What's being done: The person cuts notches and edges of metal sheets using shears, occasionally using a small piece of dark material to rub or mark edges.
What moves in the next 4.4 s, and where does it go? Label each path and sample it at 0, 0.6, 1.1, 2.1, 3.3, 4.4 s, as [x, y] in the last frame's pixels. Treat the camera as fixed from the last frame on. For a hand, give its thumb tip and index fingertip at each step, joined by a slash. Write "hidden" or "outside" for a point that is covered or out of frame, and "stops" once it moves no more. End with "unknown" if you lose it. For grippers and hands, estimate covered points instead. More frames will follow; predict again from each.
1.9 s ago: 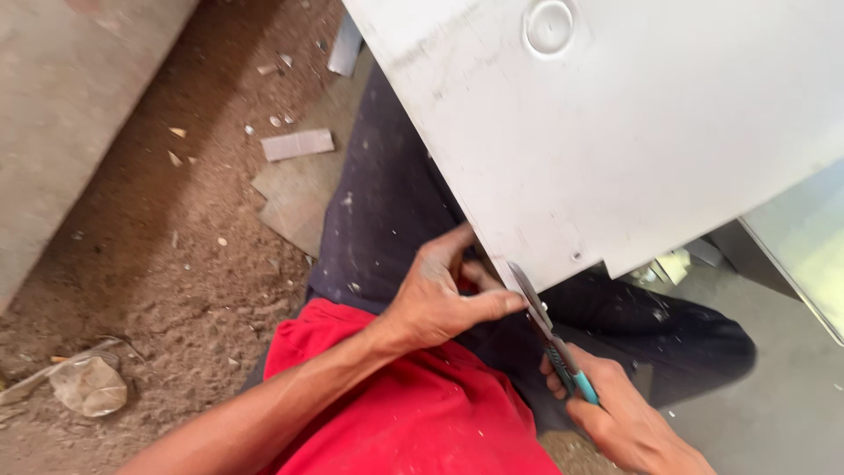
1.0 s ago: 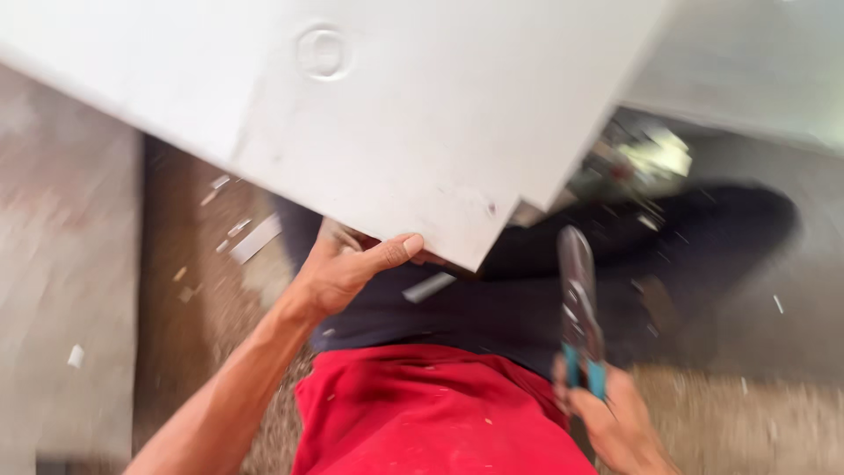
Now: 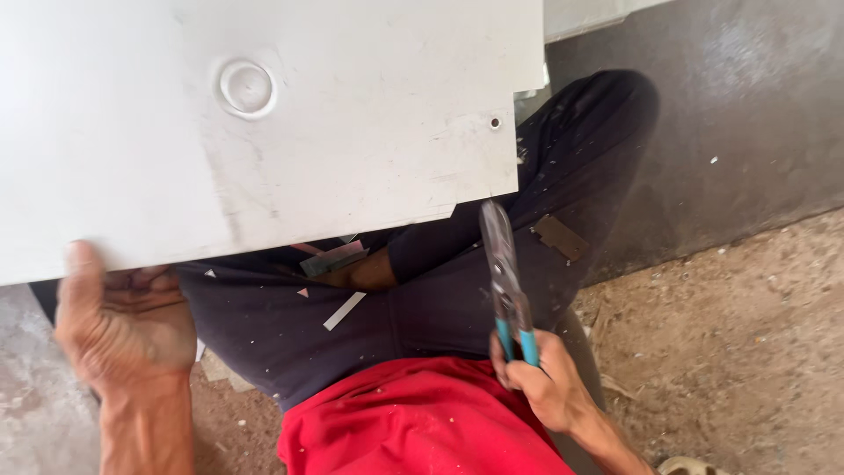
large notched metal sheet: [264, 125] [268, 132] [282, 128] [236, 130] [195, 127] [21, 277]
teal-handled tin snips: [508, 288] [485, 270] [502, 258] [505, 254] [507, 207] [309, 287]
left hand: [84, 247]/[110, 260] [325, 211]/[359, 210] [342, 211]/[354, 199] [453, 161]/[450, 179] outside [95, 323]/[141, 286]
right hand: [512, 367]/[496, 359] [528, 345]/[505, 314] [543, 315]/[545, 313] [529, 314]/[534, 309] [561, 257]/[544, 226] [403, 326]/[384, 304]

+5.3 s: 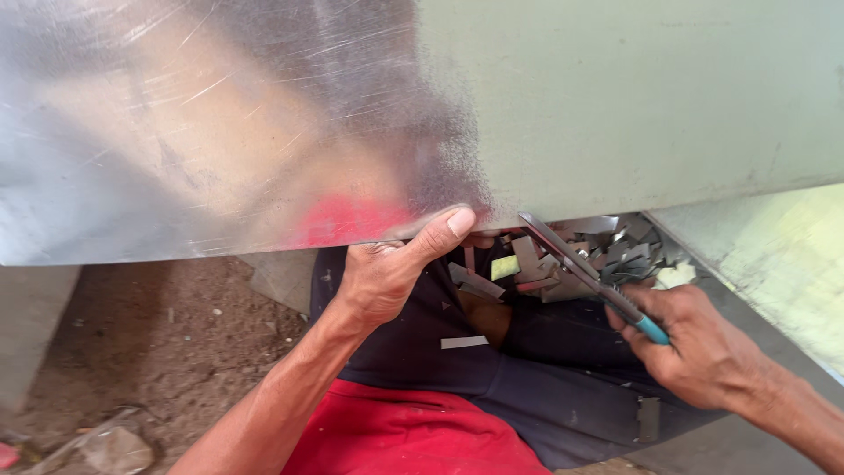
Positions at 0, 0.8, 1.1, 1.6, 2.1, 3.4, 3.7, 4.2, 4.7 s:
large notched metal sheet: [396, 119] [322, 146] [316, 142] [329, 148] [314, 161] [548, 125] [565, 130] [533, 116] [545, 114]
teal-handled tin snips: [593, 280] [501, 319] [541, 310] [519, 437] [512, 411] stops
small dark marking piece: [649, 418] [649, 418] [649, 418] [649, 418] [649, 418] [707, 398] [801, 323] stops
left hand: [457, 225]/[464, 210] [493, 261]/[496, 246] [483, 258]/[485, 243] [532, 216]/[514, 222] [572, 295]/[551, 240] [546, 267]/[540, 276] [593, 289]/[581, 280] [567, 294]/[562, 277] [583, 297]/[572, 281]
right hand: [632, 331]/[622, 325] [454, 395]/[448, 381] [546, 378]/[561, 366] outside/[559, 453] [476, 286]/[485, 278] [669, 388]/[684, 377] [733, 304]/[756, 303] [640, 334]/[658, 315] [748, 303]/[760, 287]

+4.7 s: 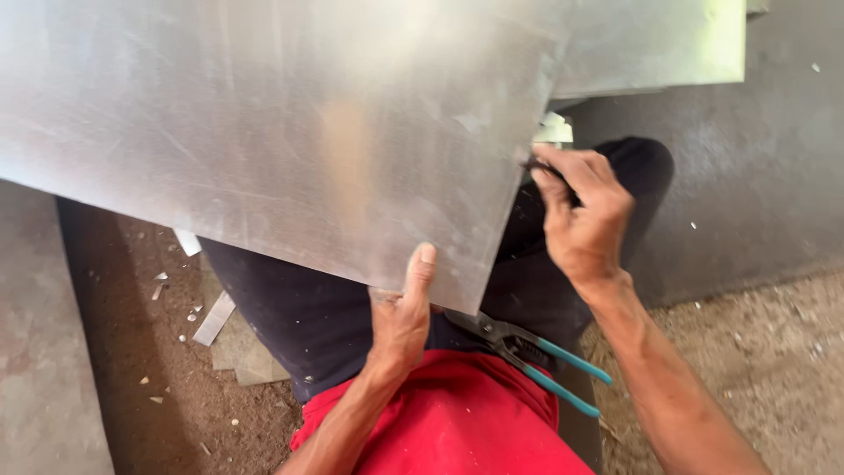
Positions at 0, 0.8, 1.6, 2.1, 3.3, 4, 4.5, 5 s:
large notched metal sheet: [303, 132] [343, 124] [448, 118] [451, 122] [464, 131] [443, 142] [303, 144] [263, 186]
teal-handled tin snips: [517, 348] [517, 348] [517, 348] [517, 348] [556, 299] [559, 341] [489, 319] [449, 317]
small dark marking piece: [535, 164] hidden [634, 256] [661, 263] [596, 265] stops
left hand: [426, 247]/[424, 237] [482, 249]/[486, 251] [513, 242]/[586, 187] [508, 221]/[579, 194] [569, 218]/[564, 219] [542, 233]/[538, 229] [308, 309]/[312, 301] [298, 339]/[313, 337]
right hand: [538, 163]/[537, 144] [592, 273]/[602, 271] [656, 261]/[666, 247] [666, 261]/[673, 250] [559, 359]/[533, 321] [554, 395]/[541, 385] [526, 383]/[489, 359] [463, 390]/[438, 349]

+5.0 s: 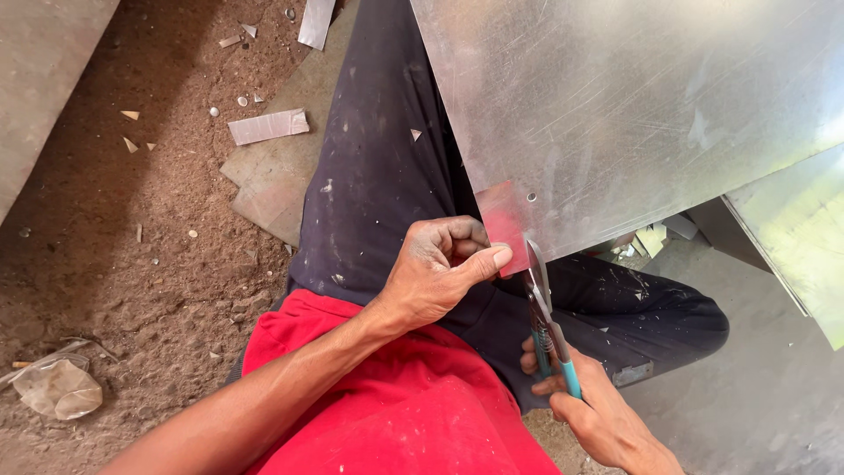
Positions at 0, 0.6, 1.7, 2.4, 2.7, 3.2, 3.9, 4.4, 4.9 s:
large notched metal sheet: [607, 106] [603, 103] [634, 83] [568, 11] outside outside [632, 55] [673, 129] [649, 122]
teal-handled tin snips: [546, 323] [549, 309] [571, 357] [571, 282] [544, 226] [566, 192] [680, 322] [735, 321] [750, 307]
left hand: [505, 252]/[503, 258] [508, 266]/[502, 272] [501, 226]/[484, 230] [463, 178]/[457, 190] [414, 166]/[417, 116] [406, 156]/[414, 104] [672, 242]/[661, 241] [688, 264]/[675, 268] [664, 265]/[651, 270]
right hand: [553, 397]/[530, 344] [551, 365]/[551, 360] [561, 409]/[560, 398] [591, 341]/[569, 316] [583, 298]/[545, 252] [606, 247]/[606, 240] [575, 380]/[558, 330] [589, 381]/[586, 321] [591, 348]/[586, 314]

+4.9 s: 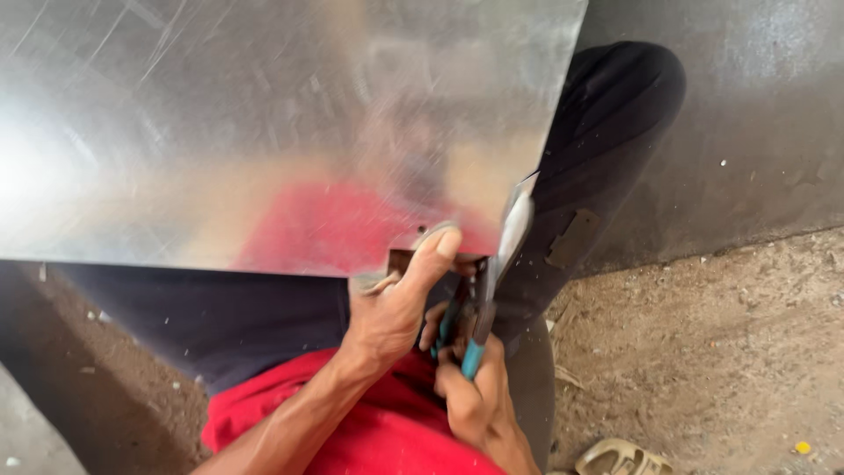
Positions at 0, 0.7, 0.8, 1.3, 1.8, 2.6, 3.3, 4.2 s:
large notched metal sheet: [290, 132] [11, 237] [28, 203] [15, 199] outside outside outside outside
teal-handled tin snips: [488, 288] [395, 372] [379, 345] [355, 310] [250, 361] [208, 303] [146, 386] [171, 368]
left hand: [444, 243]/[454, 240] [141, 373]/[96, 352] [165, 361]/[102, 346] [88, 389]/[139, 357] outside/[17, 410] outside/[9, 413] [8, 423]/[13, 396] outside
right hand: [447, 368]/[430, 329] [447, 392]/[443, 384] [433, 377]/[431, 371] [415, 343]/[402, 343] [345, 392]/[325, 363] [291, 324]/[302, 301] [238, 422]/[241, 409] [279, 413]/[257, 376]

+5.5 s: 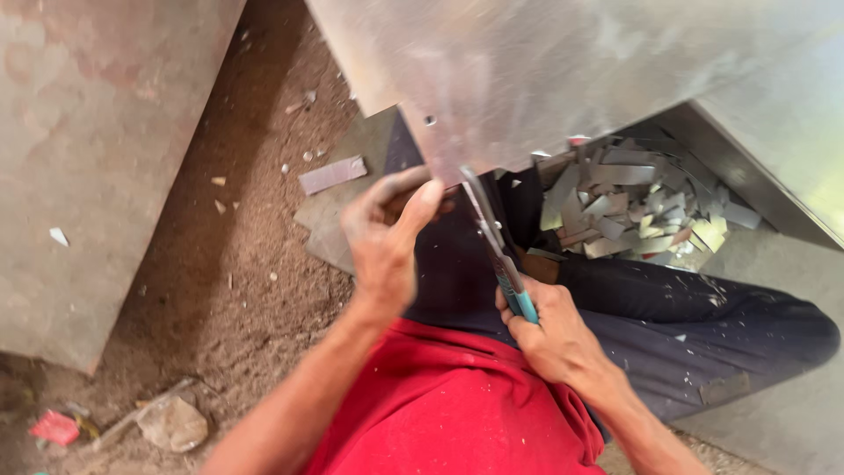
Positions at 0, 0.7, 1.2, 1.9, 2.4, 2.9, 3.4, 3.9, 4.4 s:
large notched metal sheet: [527, 73] [460, 57] [488, 47] outside outside outside outside outside outside
teal-handled tin snips: [498, 251] [598, 401] [598, 401] [598, 401] [598, 401] [598, 401] hidden hidden hidden
left hand: [437, 191]/[435, 178] [488, 172]/[489, 169] [544, 194]/[525, 166] [308, 113]/[386, 109] [577, 248]/[577, 248] outside/[488, 7] [505, 121]/[461, 88] outside outside
right hand: [514, 317]/[508, 310] [598, 329]/[595, 310] [525, 229]/[537, 192] [558, 247]/[557, 238] [553, 262]/[542, 235] [752, 267]/[744, 268] outside outside outside

